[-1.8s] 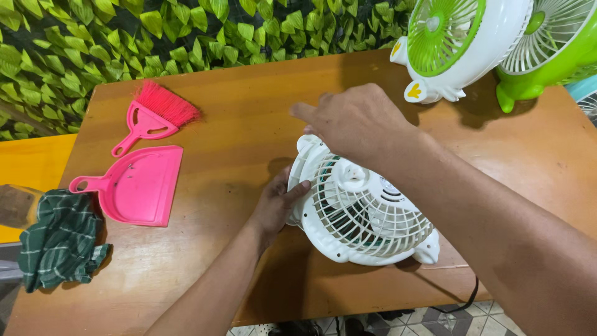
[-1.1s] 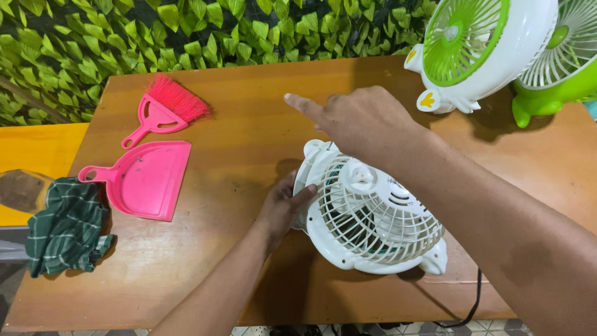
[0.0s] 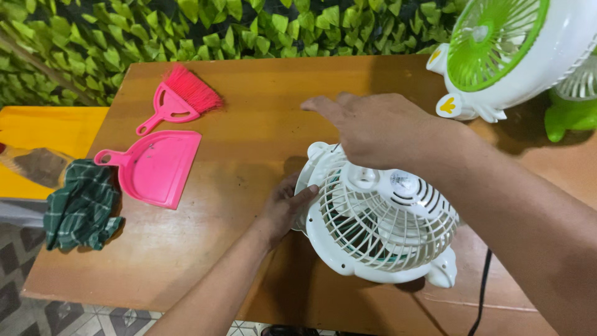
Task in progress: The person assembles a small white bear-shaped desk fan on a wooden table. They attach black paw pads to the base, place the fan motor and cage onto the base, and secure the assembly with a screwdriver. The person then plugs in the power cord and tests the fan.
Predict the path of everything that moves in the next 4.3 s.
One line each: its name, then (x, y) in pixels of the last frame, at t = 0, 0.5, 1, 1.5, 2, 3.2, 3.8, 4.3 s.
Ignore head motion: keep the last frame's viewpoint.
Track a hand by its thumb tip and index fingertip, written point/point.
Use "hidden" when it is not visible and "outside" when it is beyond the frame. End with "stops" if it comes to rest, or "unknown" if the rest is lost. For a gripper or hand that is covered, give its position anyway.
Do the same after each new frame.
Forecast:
white bear-shaped desk fan: (381, 215) (397, 204) (395, 205) (381, 206) (375, 207) (387, 210) stops
yellow and black screwdriver: (336, 147) (343, 146) (349, 151) (337, 151) (330, 156) hidden hidden hidden
left hand: (316, 187)/(322, 174) (328, 196)/(324, 182) (330, 191)/(328, 180) (319, 194)/(322, 186) (317, 197)/(320, 188) (325, 197)/(322, 180) (327, 205)/(321, 181) (329, 206)/(324, 185)
right hand: (347, 136)/(308, 103) (355, 137)/(327, 132) (358, 140)/(320, 124) (349, 139)/(319, 126) (337, 142)/(326, 124) (336, 144)/(317, 123) (335, 142)/(314, 116) (346, 129)/(328, 101)

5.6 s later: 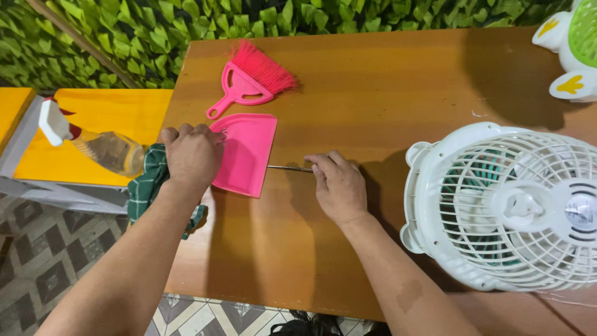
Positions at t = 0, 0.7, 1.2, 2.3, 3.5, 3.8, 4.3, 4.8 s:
white bear-shaped desk fan: (515, 205) (515, 205) (515, 205) (507, 198) (516, 188) stops
yellow and black screwdriver: (303, 170) (312, 190) (429, 285) (501, 316) outside outside (579, 317) hidden
left hand: (220, 144)/(219, 142) (279, 150)/(282, 150) (377, 221)/(391, 224) (424, 230)/(425, 208) (464, 230)/(460, 217) (465, 237)/(457, 212) (457, 232)/(455, 214) (459, 230)/(457, 214)
right hand: (317, 167)/(309, 159) (303, 180)/(310, 164) (435, 257)/(437, 233) (515, 295)/(519, 292) outside outside outside (571, 309)/(567, 296)

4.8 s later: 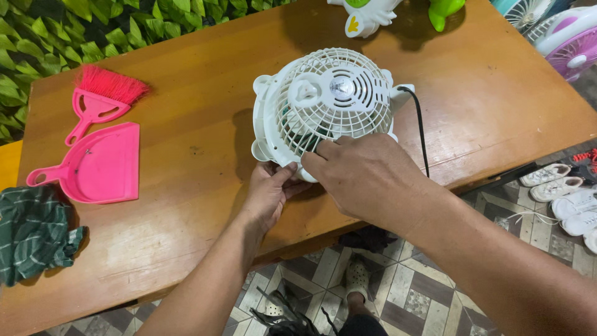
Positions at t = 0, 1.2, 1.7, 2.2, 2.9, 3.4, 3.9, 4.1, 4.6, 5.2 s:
yellow and black screwdriver: hidden hidden hidden hidden hidden hidden hidden (239, 145) (166, 173) (165, 172)
left hand: (293, 162)/(292, 151) (291, 164)/(293, 152) (289, 168)/(292, 156) (295, 171)/(302, 164) (286, 163)/(289, 152) (285, 167)/(284, 154) (282, 167)/(280, 163) (233, 178)/(231, 173) (52, 186)/(52, 182) (82, 167)/(81, 172)
right hand: (330, 172)/(325, 164) (325, 172)/(274, 148) (329, 170)/(274, 149) (331, 169)/(277, 159) (310, 169)/(273, 142) (309, 176)/(276, 146) (308, 174)/(269, 156) (243, 126)/(235, 116) (178, 167)/(170, 155) (177, 166)/(174, 157)

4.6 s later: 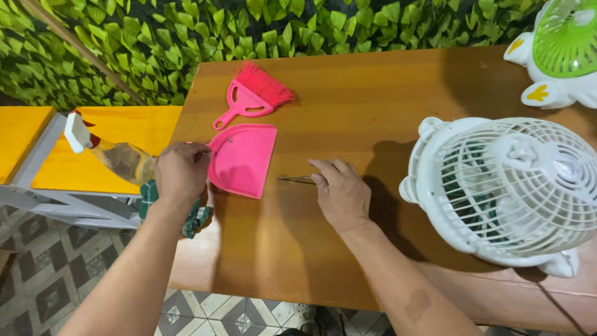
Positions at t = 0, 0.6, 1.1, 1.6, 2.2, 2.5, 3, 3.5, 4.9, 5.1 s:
white bear-shaped desk fan: (511, 191) (511, 191) (511, 191) (511, 191) (527, 191) (525, 190) (521, 190) (548, 194) (528, 184) (526, 185)
yellow and black screwdriver: (303, 179) (298, 175) (322, 168) (518, 250) (573, 270) (566, 269) (572, 268) outside (576, 270) (573, 270)
small dark screw: hidden hidden hidden (504, 207) hidden hidden hidden outside hidden hidden
left hand: (207, 153)/(206, 150) (224, 141)/(222, 144) (301, 144)/(305, 143) (489, 197)/(492, 199) (561, 233)/(588, 187) (556, 234)/(584, 189) (552, 236)/(578, 192) outside (586, 205)/(592, 160) (581, 206)/(588, 161)
right hand: (315, 177)/(312, 163) (311, 173)/(310, 164) (315, 160)/(319, 150) (521, 218)/(537, 209) (593, 278)/(591, 257) (592, 276)/(582, 257) (590, 278)/(582, 256) outside (585, 265)/(596, 254) (588, 267)/(595, 255)

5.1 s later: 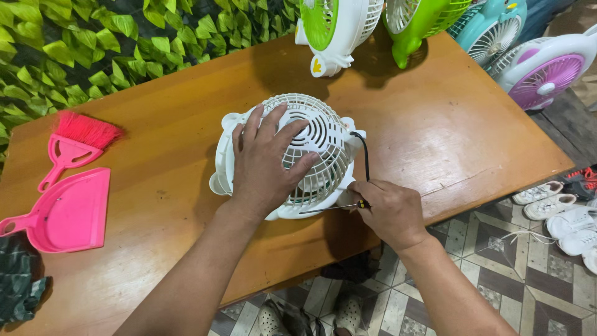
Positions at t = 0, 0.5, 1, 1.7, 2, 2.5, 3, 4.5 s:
yellow and black screwdriver: (349, 206) (350, 205) (393, 170) (356, 184) (350, 186) (348, 187) (346, 188) (343, 190)
left hand: (314, 159)/(303, 126) (313, 160)/(301, 125) (312, 163)/(298, 127) (310, 165)/(298, 128) (309, 164)/(297, 128) (305, 166)/(297, 128) stops
right hand: (358, 199)/(355, 189) (360, 199)/(352, 183) (408, 179)/(403, 168) (369, 181)/(368, 169) (359, 173)/(349, 158) (353, 177)/(321, 148) (354, 178)/(311, 150) (341, 177)/(317, 143)

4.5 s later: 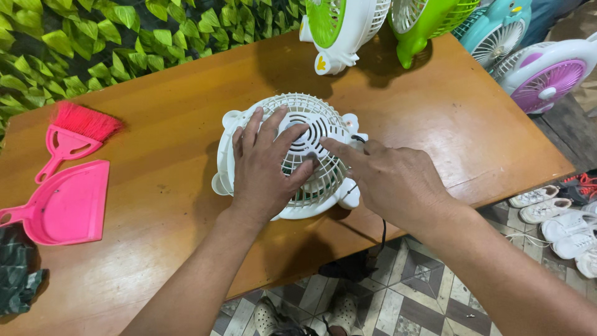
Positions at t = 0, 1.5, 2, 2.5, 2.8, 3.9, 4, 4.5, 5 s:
white bear-shaped desk fan: (289, 155) (289, 142) (291, 142) (291, 142) (291, 142) (291, 142) (291, 142) (285, 137) (288, 136)
yellow and black screwdriver: (354, 188) hidden (220, 209) (163, 206) (173, 210) (237, 219) (271, 217) (388, 211) (393, 204)
pink dustpan: (65, 204) (65, 204) (65, 204) (62, 235) (78, 244) (101, 233) stops
small dark screw: hidden hidden hidden hidden hidden (204, 206) (233, 204) hidden hidden
left hand: (310, 165)/(303, 129) (237, 195)/(226, 179) (101, 240)/(90, 225) (98, 297)/(95, 263) (94, 308)/(99, 283) (205, 209)/(211, 206) (236, 210)/(240, 207) (268, 192)/(268, 165) (271, 195)/(269, 164)
right hand: (351, 174)/(328, 140) (322, 180)/(341, 163) (125, 229)/(128, 218) (91, 223)/(90, 210) (106, 215)/(109, 207) (200, 211)/(200, 201) (233, 212)/(230, 202) (310, 204)/(312, 197) (314, 200)/(310, 193)

